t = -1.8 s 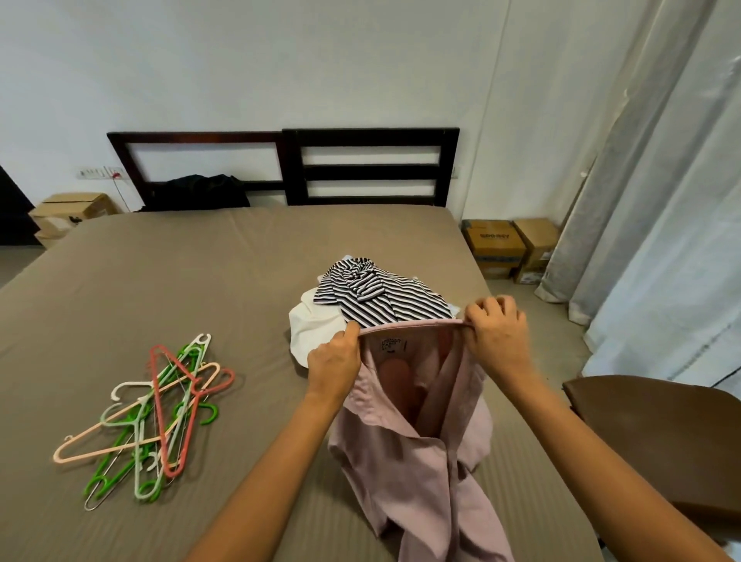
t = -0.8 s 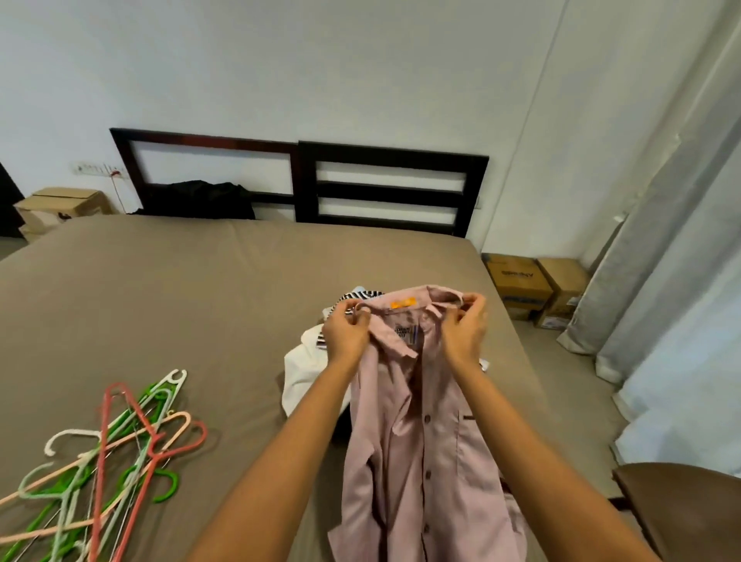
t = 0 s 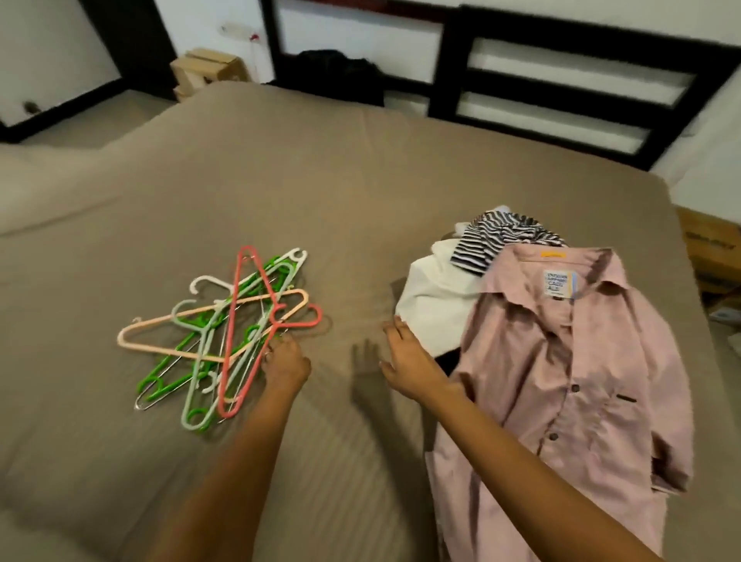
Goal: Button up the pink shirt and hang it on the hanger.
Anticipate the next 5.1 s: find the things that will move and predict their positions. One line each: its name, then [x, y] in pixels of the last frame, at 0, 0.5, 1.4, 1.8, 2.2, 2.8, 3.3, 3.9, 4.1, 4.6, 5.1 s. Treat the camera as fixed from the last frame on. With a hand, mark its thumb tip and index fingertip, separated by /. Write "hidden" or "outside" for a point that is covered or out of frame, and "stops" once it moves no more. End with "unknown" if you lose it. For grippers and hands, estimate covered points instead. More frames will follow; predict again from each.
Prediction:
pink button-up shirt: [562, 411] [562, 411] [562, 411] [560, 419] [573, 413] [570, 410] [553, 417] [552, 409] [561, 409] [575, 415] [590, 388]
red plastic hanger: [255, 324] [256, 318] [576, 229] [661, 294] [689, 302] [572, 300] [557, 300] [545, 296] [558, 278] [611, 275] [706, 219]
left hand: [302, 360]/[283, 338] [233, 376]/[233, 373] [485, 286]/[471, 284] [527, 269]/[509, 272] [506, 249]/[503, 251] [578, 263]/[547, 246] [551, 272]/[563, 272] [522, 269]/[525, 276] [547, 261]/[554, 260] [587, 244]/[570, 237] [647, 307]/[600, 301]
right hand: [382, 357]/[387, 314] [288, 379]/[294, 363] [644, 260]/[644, 256] [738, 310]/[736, 309] outside [591, 296]/[592, 292] [586, 294]/[577, 303] [662, 303]/[675, 298] [630, 324]/[619, 276] [715, 314]/[698, 295] outside

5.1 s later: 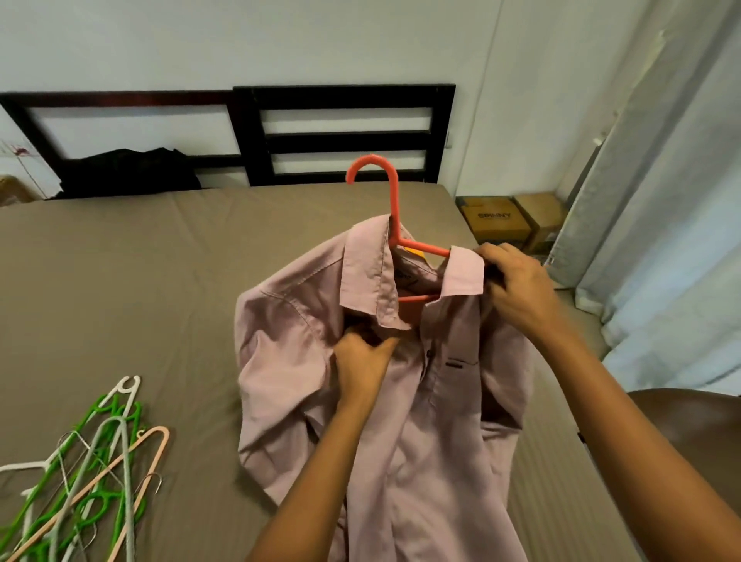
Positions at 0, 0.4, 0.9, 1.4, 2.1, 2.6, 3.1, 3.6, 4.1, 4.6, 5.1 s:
pink button-up shirt: [399, 406] [393, 456] [398, 427] [394, 425] [394, 429] [395, 430] [394, 433] [394, 432] [394, 433] [394, 431] [392, 426]
red plastic hanger: [403, 255] [378, 297] stops
left hand: [400, 330]/[376, 334] [379, 383]/[365, 385] [382, 348]/[378, 345] [393, 363]/[395, 350] [402, 366]/[401, 358] [399, 365]/[403, 352] [402, 365]/[388, 342] [395, 367]/[387, 350] [402, 360]/[382, 345] [396, 362]/[396, 365] [396, 357]/[377, 360]
right hand: [482, 268]/[470, 255] [467, 306]/[455, 309] [433, 309]/[423, 306] [401, 361]/[413, 359] [408, 362]/[406, 358] [412, 363]/[409, 354] [408, 370]/[406, 363] [407, 369]/[406, 367] [405, 368]/[402, 371] [406, 370]/[409, 360] [406, 363]/[403, 368]

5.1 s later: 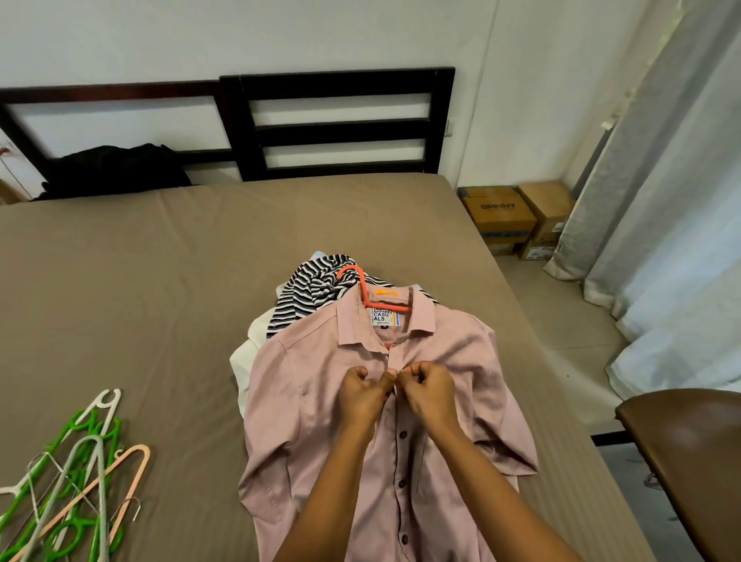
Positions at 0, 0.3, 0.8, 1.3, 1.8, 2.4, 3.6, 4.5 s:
pink button-up shirt: [389, 446] [390, 442] [389, 421] [392, 415] outside hidden hidden hidden
red plastic hanger: [374, 306] [374, 306] [373, 304] [387, 290] [493, 166] hidden hidden hidden
left hand: [392, 369]/[371, 372] [392, 373]/[377, 370] [369, 297]/[333, 297] [337, 302]/[336, 278] [348, 207]/[350, 163] unknown
right hand: [403, 376]/[400, 382] [408, 379]/[405, 383] [399, 293]/[400, 289] [419, 290]/[425, 283] [611, 154]/[611, 115] unknown

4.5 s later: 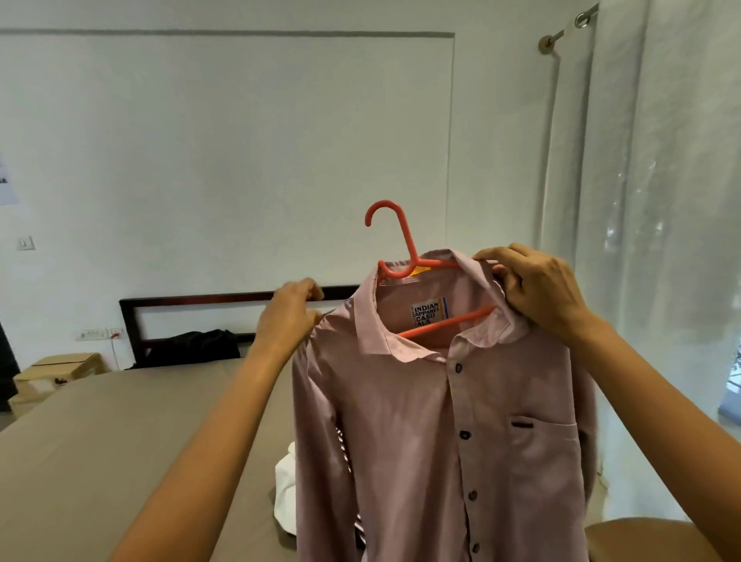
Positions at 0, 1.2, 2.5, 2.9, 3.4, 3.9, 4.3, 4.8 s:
pink button-up shirt: [446, 429] [445, 421] [420, 411] [430, 408] [571, 395] outside hidden hidden
red plastic hanger: [419, 276] [423, 264] [420, 253] [427, 248] [634, 248] hidden hidden hidden
left hand: [318, 305]/[319, 296] [362, 269]/[364, 274] [342, 263]/[347, 261] [356, 261]/[359, 262] [525, 241]/[531, 241] outside unknown
right hand: [505, 263]/[479, 255] [510, 266]/[498, 256] [506, 255]/[492, 252] [496, 237]/[484, 240] outside/[732, 255] unknown

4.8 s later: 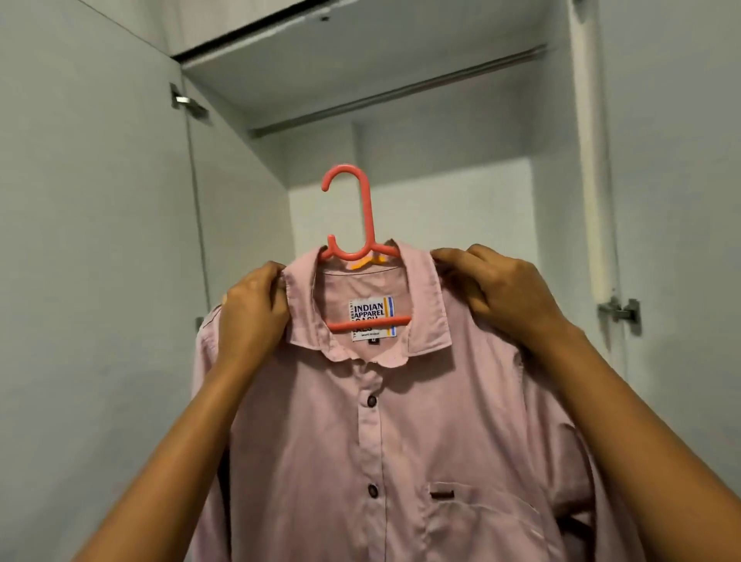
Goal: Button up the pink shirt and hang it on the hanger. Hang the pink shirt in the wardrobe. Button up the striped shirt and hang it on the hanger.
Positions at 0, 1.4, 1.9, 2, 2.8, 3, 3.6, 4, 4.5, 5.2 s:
pink button-up shirt: [382, 440] [514, 210] [531, 210] [526, 214] [446, 256] [446, 256] hidden hidden hidden hidden
red plastic hanger: [365, 261] [508, 94] [491, 110] [489, 112] hidden hidden hidden hidden hidden hidden
left hand: [277, 279]/[281, 278] [475, 193]/[471, 181] [480, 196]/[477, 189] [483, 197]/[480, 190] [543, 258]/[545, 247] [658, 355]/[688, 322] unknown
right hand: [449, 272]/[434, 253] [541, 82]/[545, 72] [519, 87]/[520, 80] [513, 93]/[518, 86] [512, 238]/[519, 220] [620, 336]/[643, 298] unknown

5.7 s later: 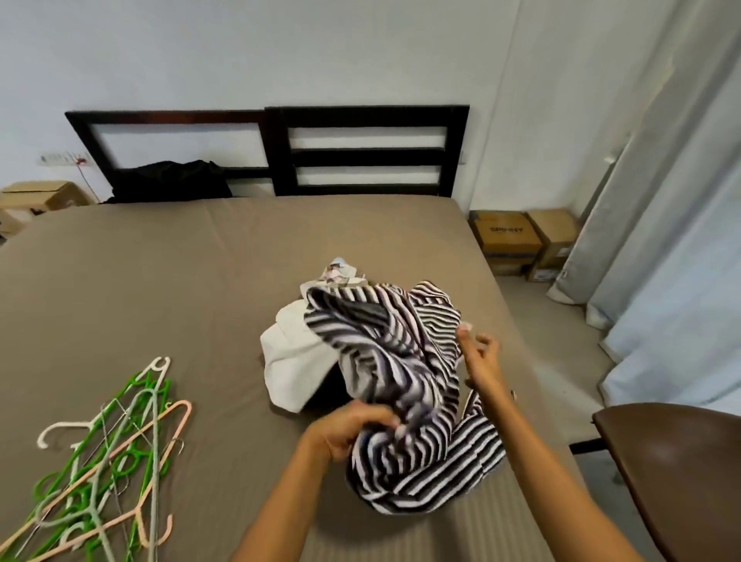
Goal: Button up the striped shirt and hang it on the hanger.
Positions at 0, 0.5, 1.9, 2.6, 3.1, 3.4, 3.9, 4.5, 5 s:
black and white striped shirt: [411, 394] [411, 523] [423, 538] outside outside outside outside outside outside
left hand: [410, 433]/[425, 424] [326, 443]/[321, 468] [389, 502]/[390, 514] [438, 496]/[430, 458] outside outside [302, 502]/[306, 492] [316, 490]/[302, 486] [281, 472]/[287, 492]
right hand: [462, 324]/[468, 333] [398, 548]/[370, 520] [484, 484]/[465, 465] outside outside [607, 540]/[597, 536] outside/[438, 518] [381, 538]/[396, 516] [465, 489]/[457, 499]

